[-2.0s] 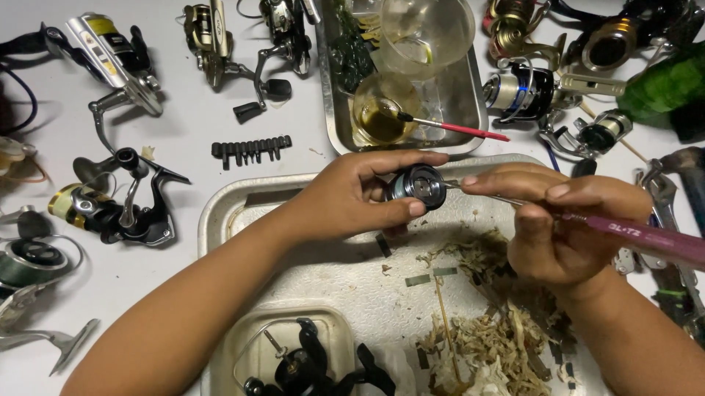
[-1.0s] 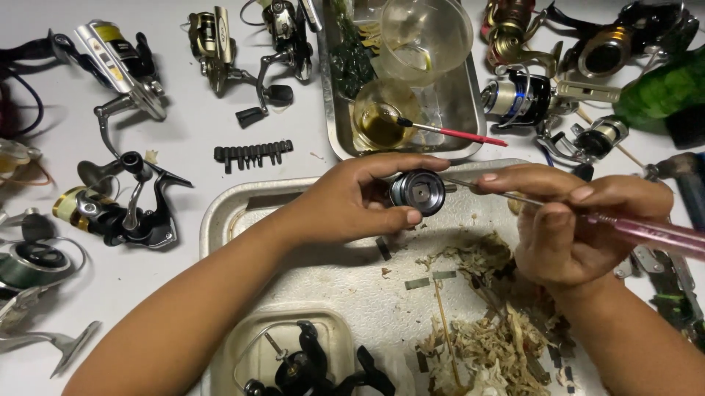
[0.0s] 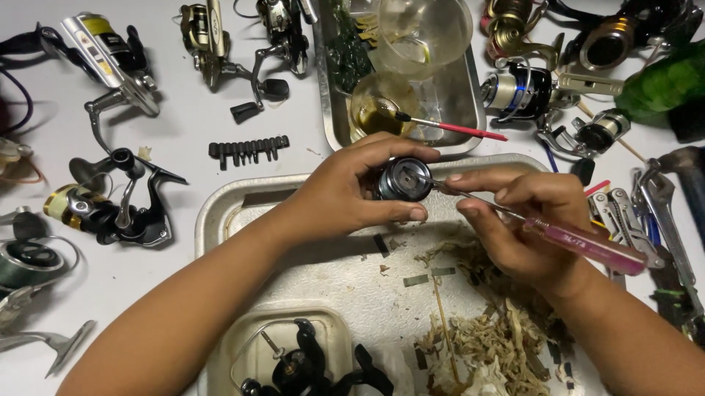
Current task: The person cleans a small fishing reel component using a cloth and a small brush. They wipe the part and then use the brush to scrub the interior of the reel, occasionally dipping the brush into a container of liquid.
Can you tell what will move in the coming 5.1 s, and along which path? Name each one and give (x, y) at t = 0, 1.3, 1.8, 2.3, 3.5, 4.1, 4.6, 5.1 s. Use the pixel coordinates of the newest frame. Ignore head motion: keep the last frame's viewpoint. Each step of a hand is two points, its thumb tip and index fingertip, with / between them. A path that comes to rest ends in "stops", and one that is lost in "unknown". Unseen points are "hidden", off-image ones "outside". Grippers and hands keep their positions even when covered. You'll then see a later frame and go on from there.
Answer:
screwdriver with translucent magenta handle: (531, 224) (522, 255) (540, 236) (521, 246) (549, 231) (509, 253) (511, 262) (511, 266)
left hand: (422, 216)/(436, 159) (421, 227)/(440, 157) (422, 223)/(439, 145) (421, 222)/(438, 136) (417, 211)/(438, 134) (414, 214)/(438, 146) (409, 212)/(437, 148) (405, 211)/(437, 144)
right hand: (464, 212)/(500, 199) (442, 219)/(458, 214) (446, 214)/(463, 205) (443, 213)/(457, 216) (462, 217)/(485, 207) (439, 224)/(459, 220) (435, 234)/(462, 232) (438, 236)/(449, 225)

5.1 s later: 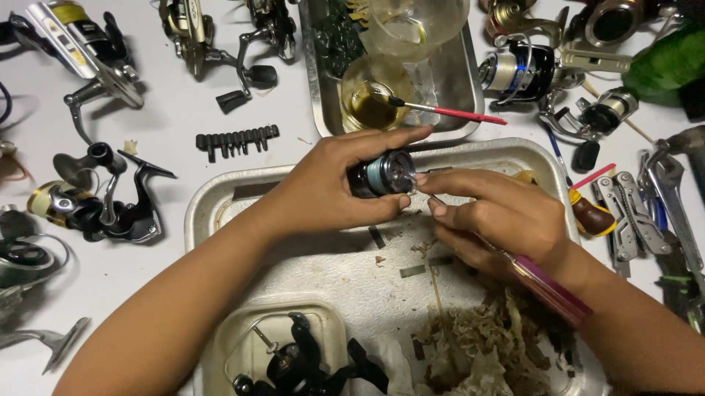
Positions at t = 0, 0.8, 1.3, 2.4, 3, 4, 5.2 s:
screwdriver with translucent magenta handle: (507, 256) (574, 224) (570, 224) (572, 227) (552, 205) (516, 228) (537, 192)
left hand: (398, 200)/(429, 129) (403, 200)/(422, 145) (407, 201)/(422, 144) (405, 203)/(421, 144) (408, 204)/(422, 139) (410, 208)/(419, 150) (407, 206)/(418, 150)
right hand: (431, 226)/(442, 214) (472, 179)/(502, 187) (474, 188)/(503, 191) (478, 187)/(509, 196) (461, 181)/(485, 180) (440, 203)/(457, 204) (443, 183)/(449, 170)

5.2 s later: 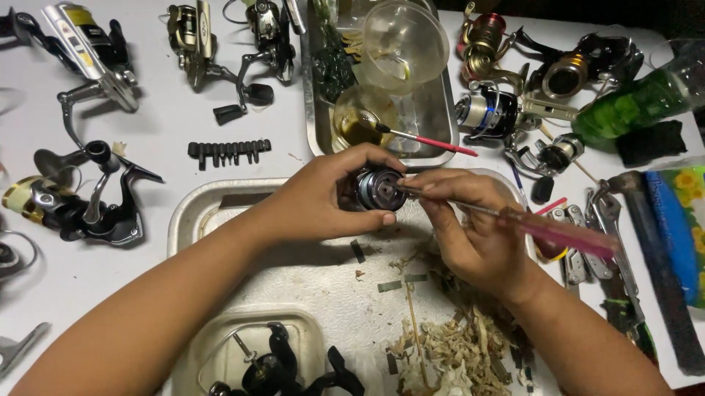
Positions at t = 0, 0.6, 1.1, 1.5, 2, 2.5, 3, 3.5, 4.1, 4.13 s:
screwdriver with translucent magenta handle: (502, 215) (476, 253) (474, 266) (467, 271) (565, 187) (572, 205) (521, 198) (478, 219) (485, 223) (483, 224)
right hand: (423, 203)/(430, 191) (413, 223)/(416, 214) (415, 235)/(411, 222) (411, 242)/(406, 228) (489, 185)/(482, 179) (503, 196)/(497, 188) (429, 195)/(431, 175) (403, 208)/(400, 196) stops

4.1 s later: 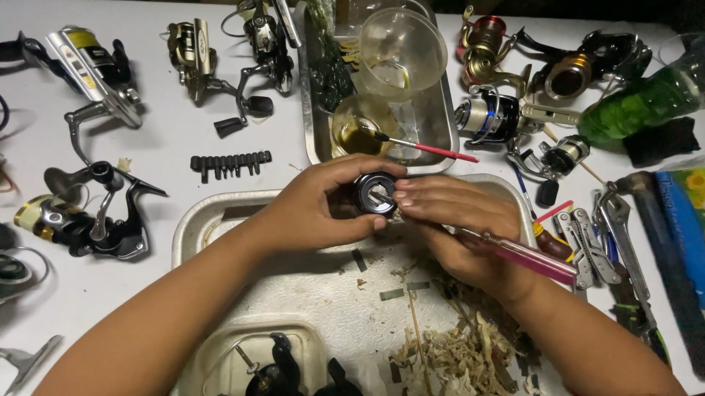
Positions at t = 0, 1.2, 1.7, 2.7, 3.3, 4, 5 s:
black fishing reel spool: (374, 194) (376, 190) (410, 223) (494, 200) (346, 191) (366, 196) (366, 202)
screwdriver with translucent magenta handle: (480, 236) (513, 214) outside outside (484, 229) (487, 219) (477, 233)
left hand: (382, 224)/(401, 174) (382, 220)/(400, 170) (410, 256)/(442, 214) (490, 229)/(529, 193) (356, 225)/(372, 171) (374, 227)/(383, 178) (374, 234)/(389, 185)
right hand: (404, 219)/(400, 210) (428, 195)/(424, 192) (639, 191)/(611, 174) outside/(667, 218) (408, 196)/(398, 172) (405, 202)/(399, 187) (395, 214)/(389, 211)

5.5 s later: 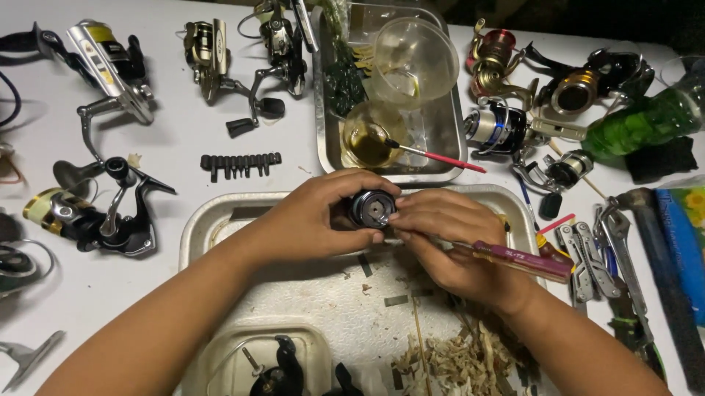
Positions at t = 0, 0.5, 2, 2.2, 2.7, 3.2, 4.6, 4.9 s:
black fishing reel spool: (372, 208) (374, 209) (367, 199) (366, 197) (412, 197) (408, 196) (252, 206) (244, 206)
screwdriver with translucent magenta handle: (476, 247) (479, 247) (606, 303) (576, 304) (583, 224) (564, 212) (329, 275) (327, 292)
left hand: (381, 240)/(393, 192) (382, 244)/(397, 194) (372, 232)/(388, 183) (374, 229)/(388, 180) (425, 234)/(443, 179) (417, 229)/(434, 182) (253, 241)/(283, 185) (245, 239)/(277, 184)
right hand: (397, 225)/(393, 226) (398, 220)/(392, 219) (552, 274)/(535, 248) (519, 267)/(518, 243) (508, 207)/(492, 191) (490, 206)/(476, 188) (353, 258)/(305, 240) (340, 265)/(296, 255)

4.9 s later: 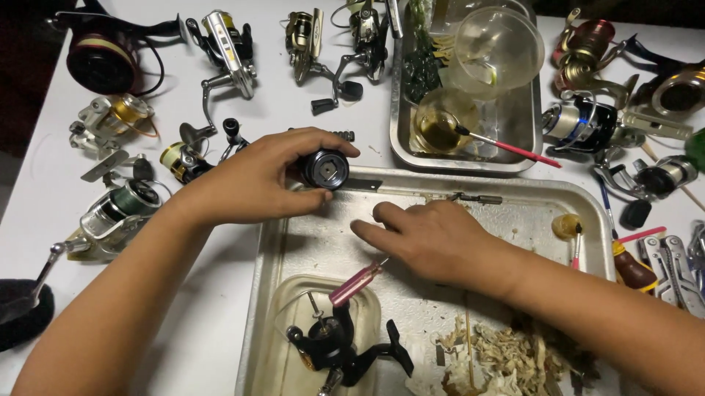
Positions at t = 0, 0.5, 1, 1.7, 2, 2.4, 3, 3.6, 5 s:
black fishing reel spool: (325, 169) (338, 161) (469, 190) outside outside outside outside (508, 153) (420, 179)
screwdriver with translucent magenta handle: (383, 262) (395, 265) (607, 236) outside outside outside outside outside (514, 216)
left hand: (323, 198)/(355, 154) (338, 190)/(367, 147) (468, 225)/(499, 189) outside outside outside outside (508, 190)/(537, 142) (430, 213)/(440, 166)
right hand: (398, 240)/(360, 224) (402, 240)/(381, 233) (567, 206)/(538, 192) outside outside outside outside outside (444, 190)/(441, 189)

